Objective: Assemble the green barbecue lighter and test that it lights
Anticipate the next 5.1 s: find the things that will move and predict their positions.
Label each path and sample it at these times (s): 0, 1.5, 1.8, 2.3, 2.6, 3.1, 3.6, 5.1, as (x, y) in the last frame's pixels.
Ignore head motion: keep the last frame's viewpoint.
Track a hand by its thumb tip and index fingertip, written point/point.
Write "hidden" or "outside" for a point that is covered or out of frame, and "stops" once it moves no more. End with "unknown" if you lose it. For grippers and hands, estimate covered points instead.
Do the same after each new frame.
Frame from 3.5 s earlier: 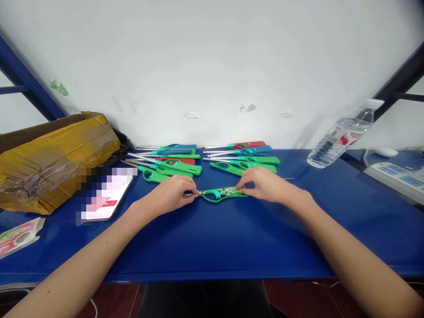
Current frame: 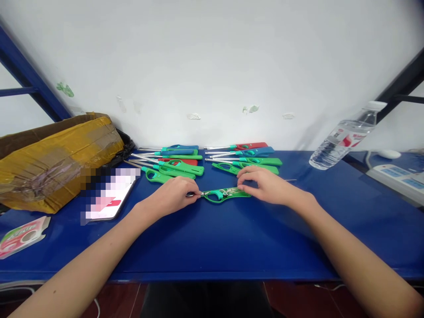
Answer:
right hand: (240, 187)/(239, 190) (244, 188)/(243, 192) (245, 190)/(244, 192) (245, 182)/(243, 181) (249, 175)/(247, 177) (244, 189)/(244, 192) (245, 191)/(243, 191) (244, 175)/(241, 175)

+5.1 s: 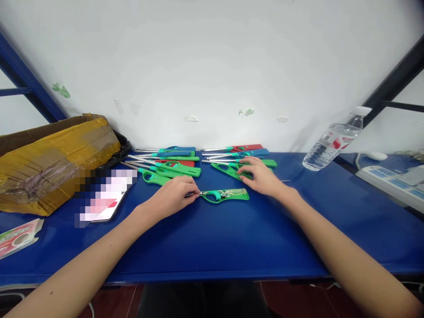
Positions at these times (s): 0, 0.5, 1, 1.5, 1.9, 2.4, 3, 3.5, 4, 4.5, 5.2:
green lighter casing half: (230, 171) (230, 172) (242, 154) (251, 159) (252, 161) (251, 165) (248, 168) (246, 168) (229, 181) (222, 194) (222, 195)
left hand: (196, 194)/(199, 196) (196, 194)/(199, 196) (194, 195)/(196, 199) (194, 196)/(196, 200) (195, 195)/(196, 200) (195, 197)/(197, 199) (197, 196)/(198, 199) (200, 196)/(197, 194) (188, 174)/(185, 179) (204, 200)/(204, 189) (203, 199)/(205, 192)
right hand: (240, 177)/(237, 176) (237, 178)/(237, 174) (242, 160)/(241, 158) (248, 168)/(246, 157) (245, 159)/(238, 159) (244, 164)/(232, 157) (244, 155)/(233, 160) (247, 153)/(231, 161) (227, 191)/(220, 174) (223, 204)/(213, 191) (222, 205)/(212, 192)

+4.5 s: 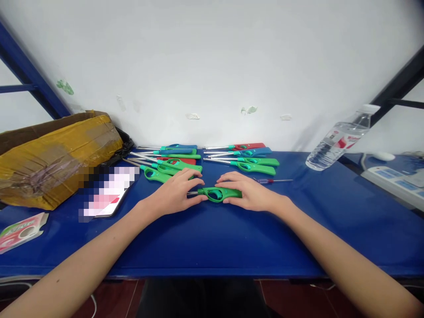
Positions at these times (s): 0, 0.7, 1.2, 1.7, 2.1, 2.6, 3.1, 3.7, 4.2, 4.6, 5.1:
green barbecue lighter: (213, 196) (213, 196) (214, 196) (214, 196) (214, 196) (213, 194) (213, 194) (212, 188) (213, 186) (211, 185) (210, 179)
green lighter casing half: (223, 192) (223, 193) (224, 192) (223, 193) (223, 192) (223, 191) (222, 192) (221, 186) (223, 183) (221, 182) (221, 178)
left hand: (205, 198)/(205, 187) (204, 196)/(206, 190) (205, 198)/(210, 191) (206, 198)/(211, 192) (209, 199)/(212, 194) (211, 199)/(209, 192) (212, 198)/(214, 197) (209, 191)/(208, 186) (209, 191)/(210, 185) (207, 189)/(207, 185) (203, 188)/(200, 176)
right hand: (224, 202)/(214, 189) (223, 203)/(213, 190) (225, 201)/(214, 191) (222, 200)/(213, 190) (221, 198)/(213, 191) (220, 202)/(218, 194) (224, 197)/(222, 194) (227, 191)/(225, 187) (227, 190)/(222, 174) (233, 190)/(226, 180) (234, 185)/(228, 177)

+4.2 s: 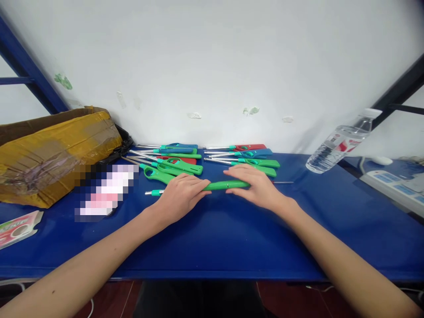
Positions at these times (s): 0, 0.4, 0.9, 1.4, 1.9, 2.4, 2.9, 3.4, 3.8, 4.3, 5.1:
left hand: (210, 192)/(210, 186) (208, 190)/(207, 185) (203, 189)/(201, 176) (204, 191)/(212, 175) (206, 190)/(211, 178) (208, 192)/(210, 184) (208, 191)/(211, 183) (209, 193)/(212, 186) (210, 195)/(212, 187) (203, 189)/(203, 187) (204, 191)/(206, 188)
right hand: (228, 191)/(223, 175) (233, 191)/(227, 181) (235, 186)/(229, 178) (233, 176)/(231, 187) (236, 167)/(229, 178) (231, 188)/(224, 181) (227, 190)/(221, 178) (226, 189)/(220, 188) (222, 192)/(217, 186) (224, 189)/(220, 185) (223, 191)/(217, 187)

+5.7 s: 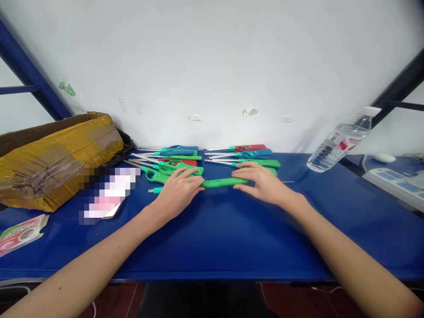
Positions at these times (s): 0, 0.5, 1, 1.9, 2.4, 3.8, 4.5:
green barbecue lighter: (211, 184) (211, 184) (211, 185) (213, 187) (215, 187) (215, 187) (214, 193)
green lighter casing half: (222, 182) (222, 182) (222, 184) (224, 186) (225, 185) (224, 185) (225, 193)
left hand: (202, 187)/(204, 183) (201, 187)/(203, 185) (202, 188)/(205, 186) (204, 192)/(208, 187) (205, 190)/(209, 181) (209, 197)/(215, 186) (207, 195)/(217, 184)
right hand: (235, 187)/(230, 179) (234, 185)/(229, 182) (229, 188)/(223, 183) (230, 192)/(228, 189) (233, 190)/(232, 185) (230, 186)/(224, 185) (256, 174)/(257, 177)

